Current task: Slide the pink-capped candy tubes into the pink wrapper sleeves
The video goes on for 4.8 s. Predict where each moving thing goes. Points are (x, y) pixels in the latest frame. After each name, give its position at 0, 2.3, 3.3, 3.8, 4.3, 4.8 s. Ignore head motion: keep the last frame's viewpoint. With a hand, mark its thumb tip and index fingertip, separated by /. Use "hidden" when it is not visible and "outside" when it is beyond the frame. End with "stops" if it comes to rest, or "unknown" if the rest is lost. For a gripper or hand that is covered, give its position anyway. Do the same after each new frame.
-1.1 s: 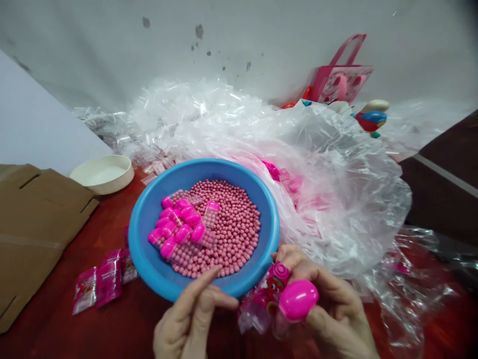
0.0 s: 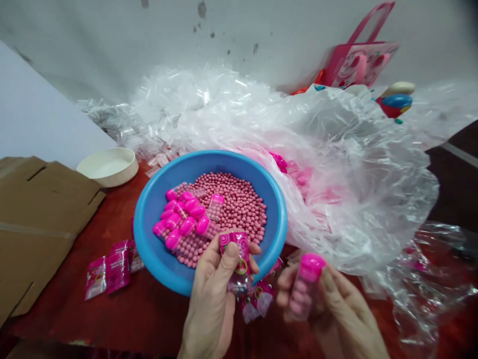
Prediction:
pink-capped candy tube: (305, 286) hidden (295, 294) (277, 271) hidden hidden
pink wrapper sleeve: (236, 261) (264, 294) hidden hidden (150, 295) (143, 269)
left hand: (238, 238)/(245, 244) (258, 297)/(263, 308) (215, 307)/(215, 311) unknown

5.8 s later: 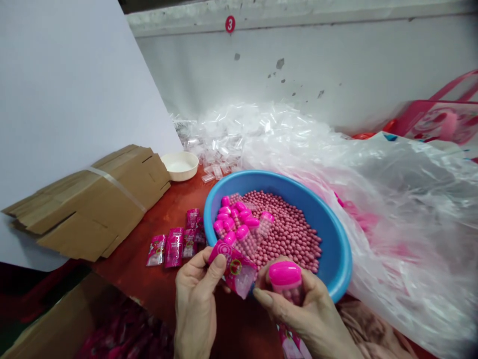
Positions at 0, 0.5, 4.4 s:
pink wrapper sleeve: (234, 267) (244, 273) (273, 260)
left hand: (227, 252)/(230, 259) (238, 257)/(243, 266) (268, 276)/(251, 243)
right hand: (252, 285)/(264, 287) (260, 275)/(266, 278) unknown

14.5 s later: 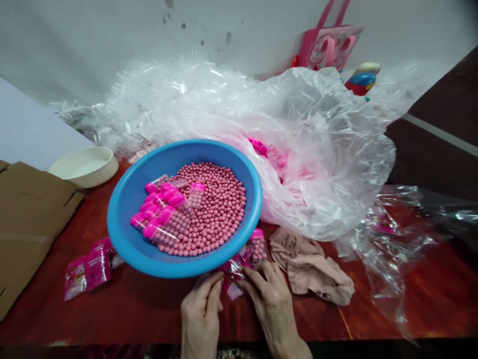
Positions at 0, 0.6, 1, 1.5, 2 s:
pink wrapper sleeve: (235, 271) (237, 270) (239, 272) (249, 269) (252, 278)
left hand: (217, 281)/(225, 276) (236, 266)/(236, 283) (241, 273)/(234, 280) (233, 273)/(230, 272) (250, 271)/(252, 272)
right hand: (247, 274)/(240, 273) (248, 284)/(247, 267) (253, 276)/(247, 290) (261, 267)/(259, 263) (262, 277)/(255, 282)

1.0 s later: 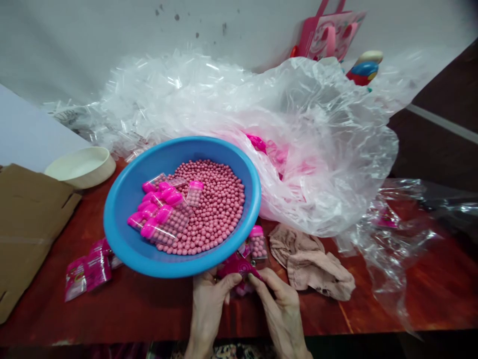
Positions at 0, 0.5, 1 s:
pink wrapper sleeve: (239, 269) (249, 267) (252, 276)
left hand: (240, 271)/(234, 278) (233, 270)/(230, 269) (249, 268)/(252, 270)
right hand: (253, 273)/(247, 287) (261, 264)/(259, 260) (262, 274)/(255, 279)

